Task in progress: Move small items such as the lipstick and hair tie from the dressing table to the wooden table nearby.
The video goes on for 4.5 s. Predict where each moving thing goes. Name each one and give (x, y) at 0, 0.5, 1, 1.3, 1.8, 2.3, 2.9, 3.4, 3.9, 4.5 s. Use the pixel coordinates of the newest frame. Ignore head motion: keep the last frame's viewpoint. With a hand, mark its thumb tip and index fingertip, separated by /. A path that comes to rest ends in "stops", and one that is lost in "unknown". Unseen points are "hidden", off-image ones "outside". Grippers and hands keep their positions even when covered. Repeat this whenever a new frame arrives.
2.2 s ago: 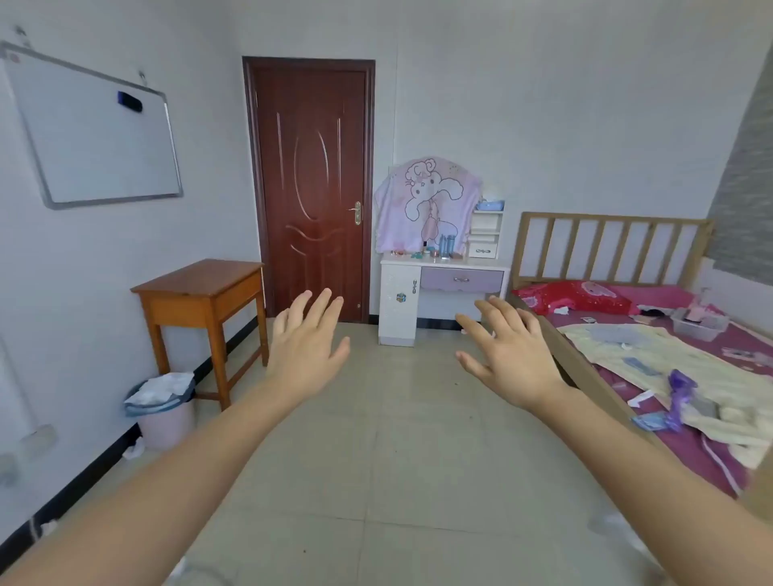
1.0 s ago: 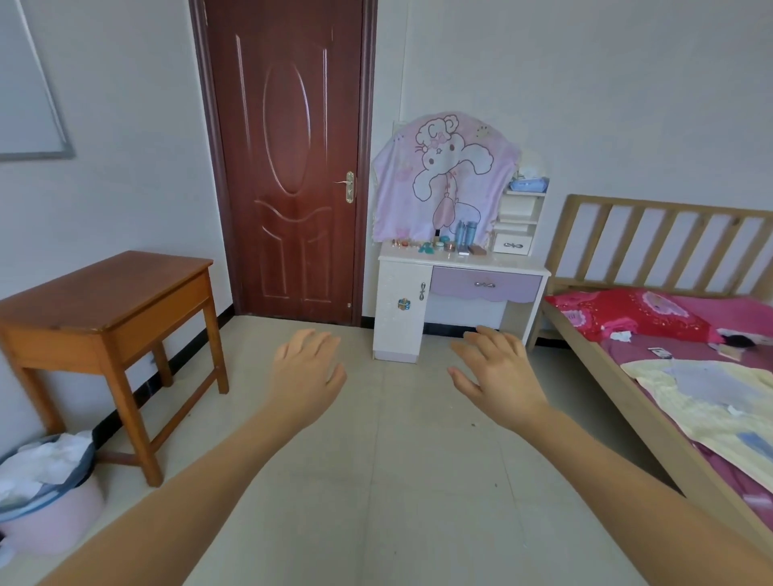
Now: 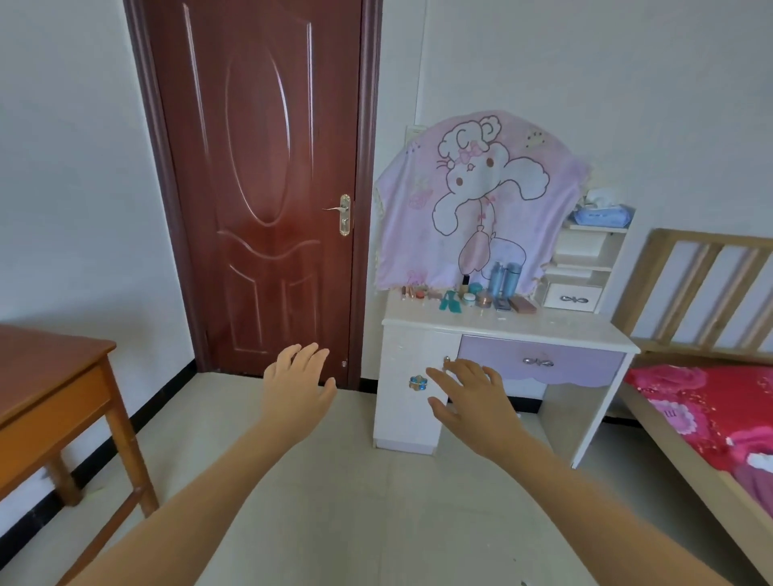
dark red lip gloss with silver end: hidden (404, 293) (404, 293) (404, 293) (404, 293) (404, 293) (404, 290) (405, 291) (381, 289) (344, 287)
pink lipstick tube: hidden hidden (408, 291) (408, 291) (408, 291) (408, 291) (408, 289) (408, 292) (402, 284) (343, 282)
gold mascara tube: hidden hidden (413, 290) (413, 290) (413, 290) (412, 293) (413, 287) (416, 287) (414, 279) (354, 282)
left hand: (330, 371)/(324, 341) (393, 310)/(389, 297) (388, 300)/(382, 293) (381, 286)/(377, 282) (392, 295)/(390, 294) (400, 293)/(397, 292) (409, 289)/(400, 291) (406, 294)/(402, 294) (402, 285)/(399, 288) (344, 283)/(342, 289)
right hand: (434, 404)/(432, 375) (458, 331)/(459, 321) (434, 303)/(431, 301) (418, 281)/(417, 279) (414, 288)/(416, 291) (409, 291)/(415, 291) (414, 286)/(416, 285) (417, 288)/(419, 286) (415, 281)/(416, 279) (361, 283)/(357, 280)

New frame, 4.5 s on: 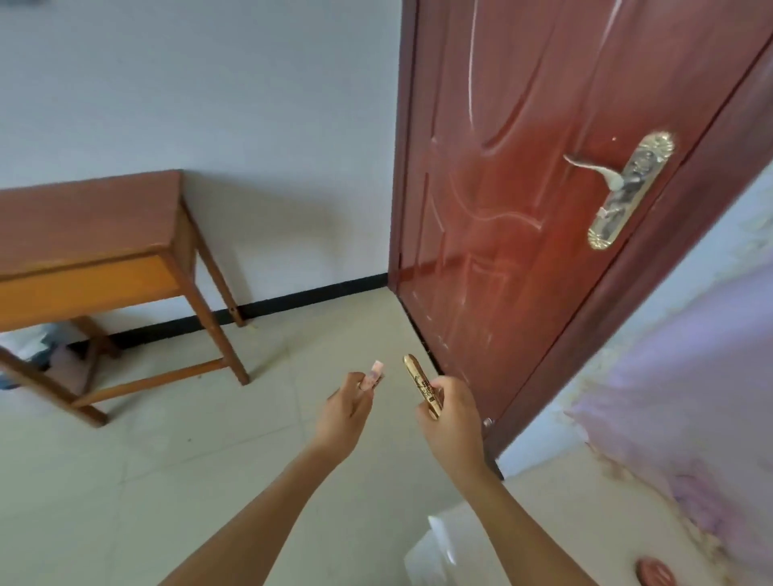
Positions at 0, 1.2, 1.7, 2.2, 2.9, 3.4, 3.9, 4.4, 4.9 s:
dark red lip gloss with silver end: (366, 385) hidden hidden hidden outside outside outside stops
pink lipstick tube: (373, 375) outside outside outside outside outside outside stops
gold mascara tube: (423, 385) outside outside outside outside outside outside outside outside
left hand: (369, 379)/(369, 383) outside outside outside outside outside outside outside outside
right hand: (427, 404)/(430, 387) outside outside outside outside outside outside outside outside

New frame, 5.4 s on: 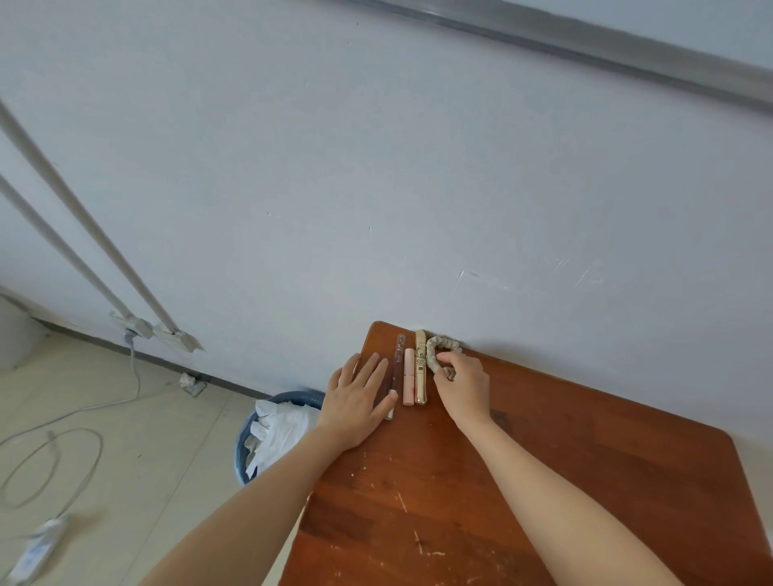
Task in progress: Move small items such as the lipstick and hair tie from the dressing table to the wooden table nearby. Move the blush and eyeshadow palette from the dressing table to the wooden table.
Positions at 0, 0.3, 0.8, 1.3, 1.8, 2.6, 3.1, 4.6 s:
left hand: (391, 388)/(382, 354) (388, 402)/(378, 365) (472, 463)/(495, 419) outside unknown
right hand: (439, 365)/(435, 356) (472, 394)/(464, 379) (570, 566)/(580, 542) unknown

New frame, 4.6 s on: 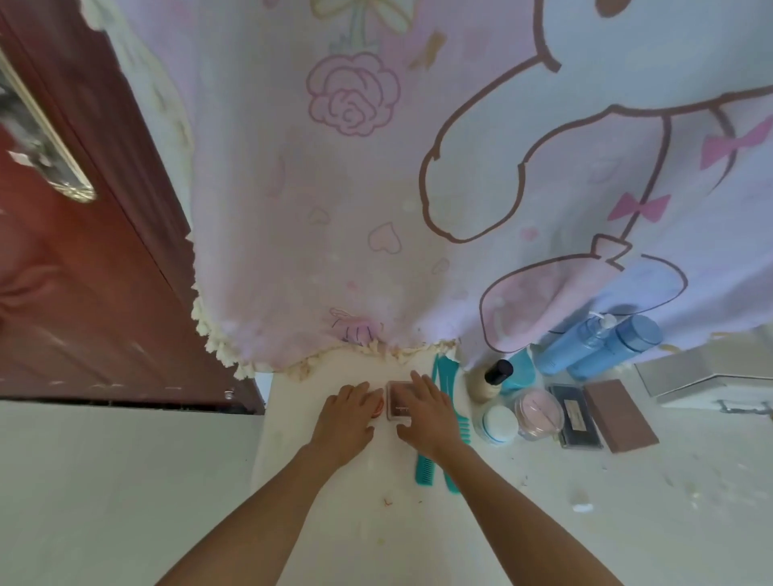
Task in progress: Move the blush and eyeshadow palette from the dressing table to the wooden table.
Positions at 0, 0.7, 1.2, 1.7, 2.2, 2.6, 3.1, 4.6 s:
small round pink blush pot: (377, 406) (275, 431) outside hidden hidden hidden hidden hidden
small square eyeshadow palette: (400, 400) (350, 399) outside hidden hidden hidden hidden hidden
left hand: (371, 417)/(377, 380) (275, 439)/(265, 406) outside unknown
right hand: (397, 422)/(394, 376) (347, 420)/(338, 378) outside unknown

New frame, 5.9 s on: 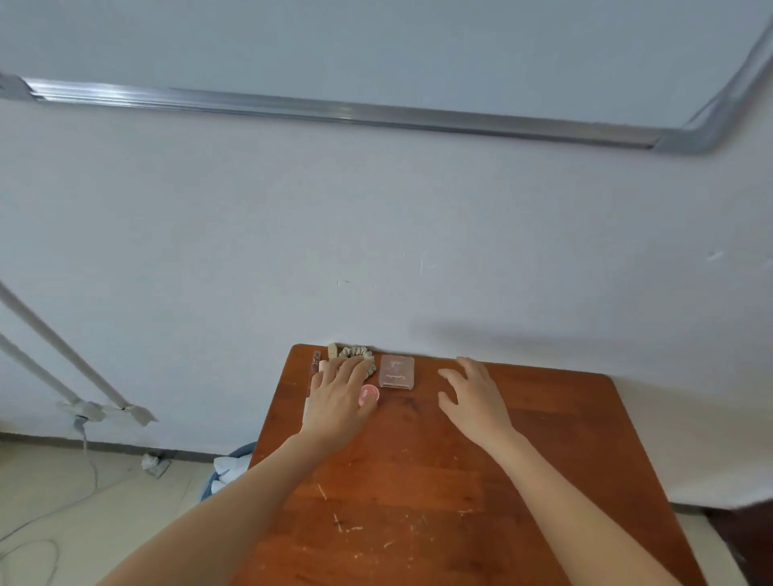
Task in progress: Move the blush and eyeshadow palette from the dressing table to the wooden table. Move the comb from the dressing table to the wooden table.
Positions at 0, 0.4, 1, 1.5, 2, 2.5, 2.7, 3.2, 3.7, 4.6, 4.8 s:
left hand: (372, 384)/(368, 354) (390, 415)/(402, 379) outside unknown
right hand: (441, 386)/(439, 363) (469, 489)/(485, 459) unknown

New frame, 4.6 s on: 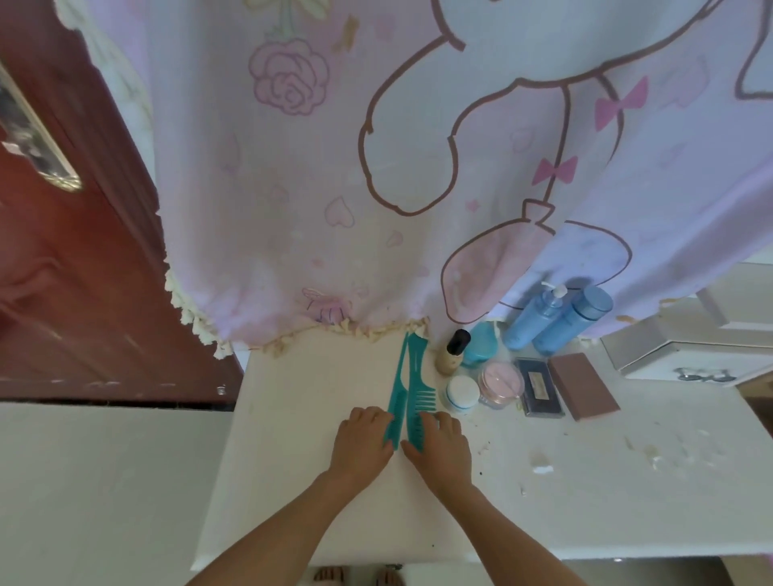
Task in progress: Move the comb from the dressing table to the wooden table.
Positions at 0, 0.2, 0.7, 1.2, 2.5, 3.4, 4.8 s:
thin teal tail comb: (397, 395) (397, 388) (397, 383) (345, 390) hidden hidden hidden
teal wide-tooth comb: (419, 389) (416, 393) (423, 402) (393, 390) hidden hidden hidden
left hand: (392, 431)/(392, 410) (405, 425)/(391, 403) (396, 421)/(385, 412) (340, 428)/(333, 407) unknown
right hand: (403, 437)/(418, 414) (414, 441)/(423, 416) (432, 452)/(436, 403) (408, 438)/(408, 391) unknown

